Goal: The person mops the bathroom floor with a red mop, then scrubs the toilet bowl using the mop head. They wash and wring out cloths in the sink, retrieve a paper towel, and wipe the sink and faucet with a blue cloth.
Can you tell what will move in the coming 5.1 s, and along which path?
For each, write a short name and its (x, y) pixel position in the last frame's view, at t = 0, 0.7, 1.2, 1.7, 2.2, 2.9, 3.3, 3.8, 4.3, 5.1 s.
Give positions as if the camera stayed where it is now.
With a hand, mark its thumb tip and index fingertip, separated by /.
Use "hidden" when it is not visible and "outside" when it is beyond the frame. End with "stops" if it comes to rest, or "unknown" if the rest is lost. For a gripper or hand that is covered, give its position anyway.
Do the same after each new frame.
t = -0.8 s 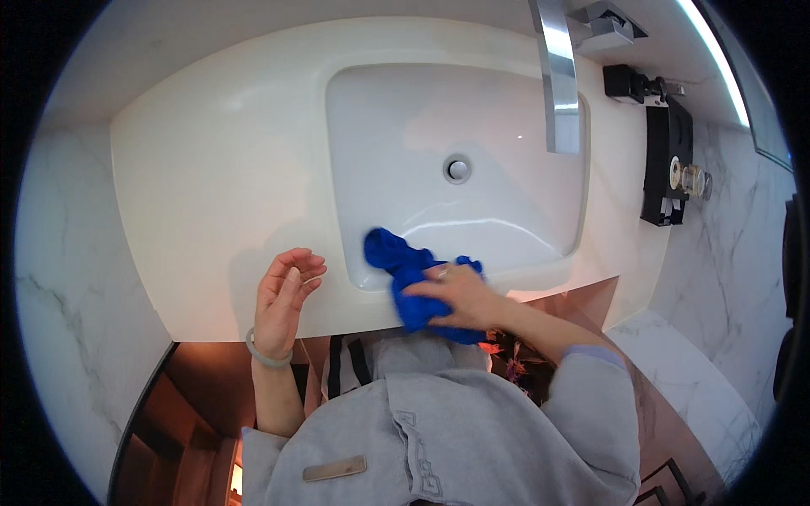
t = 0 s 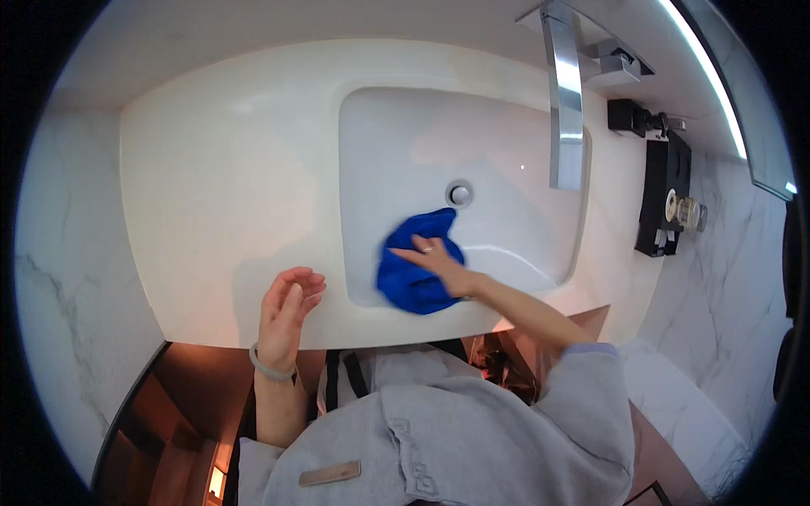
blue cleaning cloth: (418, 266) (401, 267) (358, 334) (418, 278) (484, 163) (553, 170) (539, 194) (586, 163) (556, 291) (483, 277)
left hand: (298, 282)/(309, 271) (265, 298)/(276, 284) (240, 293)/(252, 279) (265, 290)/(277, 277) (303, 283)/(314, 273) unknown
right hand: (428, 274)/(398, 248) (401, 254)/(386, 232) (379, 353)/(356, 331) (415, 272)/(411, 245) (490, 157)/(504, 132) (535, 172)/(564, 136) (545, 203)/(560, 185) (580, 163)/(607, 137) (553, 297)/(561, 273) (484, 282)/(482, 276)

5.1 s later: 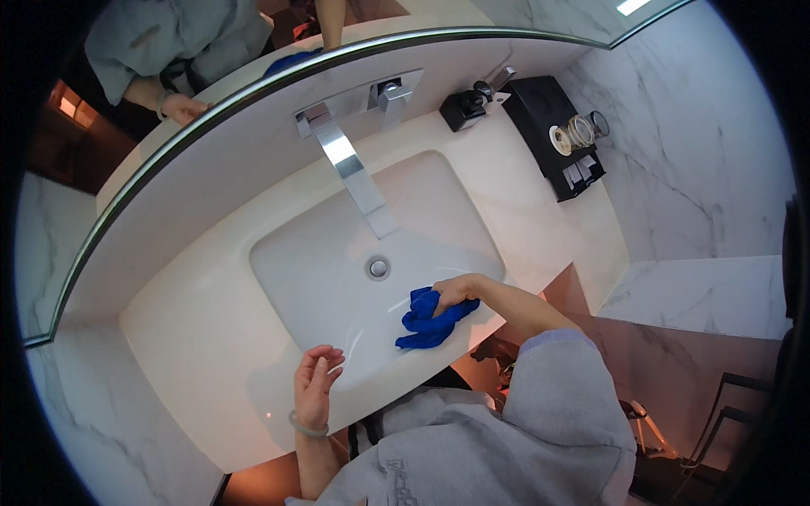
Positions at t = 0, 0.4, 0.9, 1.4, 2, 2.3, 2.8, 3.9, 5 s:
blue cleaning cloth: (432, 318) (455, 420) (464, 413) (473, 401) (473, 391) (483, 366) (373, 403) (442, 429) (551, 362)
left hand: (322, 359)/(329, 350) (362, 343)/(368, 329) (411, 327)/(435, 315) (403, 325)/(398, 318) (420, 334)/(419, 329) (414, 337)/(411, 336) (254, 386)/(261, 400) (296, 477)/(304, 484) (344, 460)/(345, 470)
right hand: (432, 321)/(433, 316) (463, 431)/(443, 427) (470, 420)/(449, 413) (483, 407)/(459, 400) (482, 401)/(455, 388) (495, 368)/(473, 346) (391, 413)/(374, 393) (437, 424)/(437, 411) (555, 365)/(563, 359)

